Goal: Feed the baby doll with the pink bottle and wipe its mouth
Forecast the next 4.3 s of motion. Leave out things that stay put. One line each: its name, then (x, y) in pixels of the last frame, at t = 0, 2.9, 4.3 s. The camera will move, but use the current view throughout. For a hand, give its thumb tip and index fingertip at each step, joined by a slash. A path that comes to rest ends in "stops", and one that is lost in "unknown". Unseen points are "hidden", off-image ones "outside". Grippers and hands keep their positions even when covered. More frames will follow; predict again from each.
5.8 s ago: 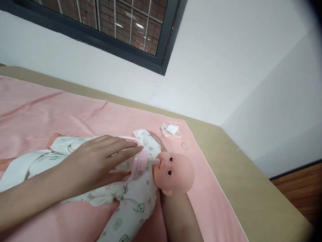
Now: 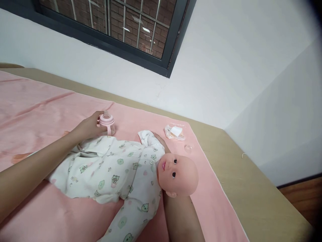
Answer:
white wipe: (176, 131) (176, 131) (176, 148)
left hand: (110, 128)/(105, 114) (191, 165)/(186, 166) (168, 147)/(173, 136)
right hand: (145, 160)/(151, 160) (185, 136)/(184, 136) (184, 145)/(184, 143)

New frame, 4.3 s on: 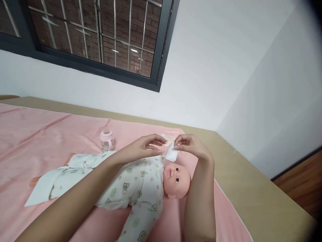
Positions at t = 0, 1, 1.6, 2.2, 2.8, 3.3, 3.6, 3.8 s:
white wipe: (171, 153) (159, 157) (162, 159) (166, 174) (166, 177) (164, 175) stops
left hand: (162, 151)/(166, 143) (161, 163)/(161, 160) (165, 158)/(160, 161) (167, 172)/(156, 170) (164, 174)/(157, 172) (163, 172)/(157, 170) (162, 170)/(156, 167) (162, 169)/(156, 167)
right hand: (175, 148)/(176, 147) (167, 158)/(162, 154) (177, 152)/(174, 150) (175, 154)/(173, 153) stops

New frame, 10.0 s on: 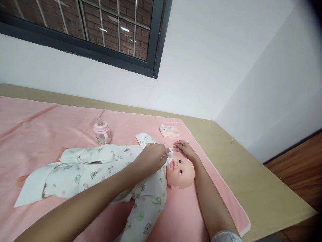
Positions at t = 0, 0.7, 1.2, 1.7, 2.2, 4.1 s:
white wipe: (169, 157) (171, 166) (171, 162) (169, 157) (152, 136) (170, 129)
left hand: (163, 156)/(162, 161) (165, 165)/(161, 164) (164, 162)/(162, 164) (163, 158)/(160, 160) (154, 136)/(159, 139) unknown
right hand: (176, 144)/(175, 144) (176, 144)/(175, 144) (176, 144)/(175, 144) (176, 144)/(175, 144) (180, 134)/(176, 135) (181, 131)/(179, 128)

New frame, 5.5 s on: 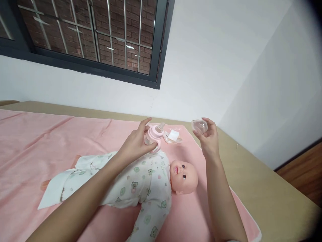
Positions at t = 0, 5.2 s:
pink baby bottle: (154, 136) (192, 144)
clear bottle cap: (199, 126) (196, 136)
right hand: (193, 131)/(202, 119) (192, 142)/(202, 133)

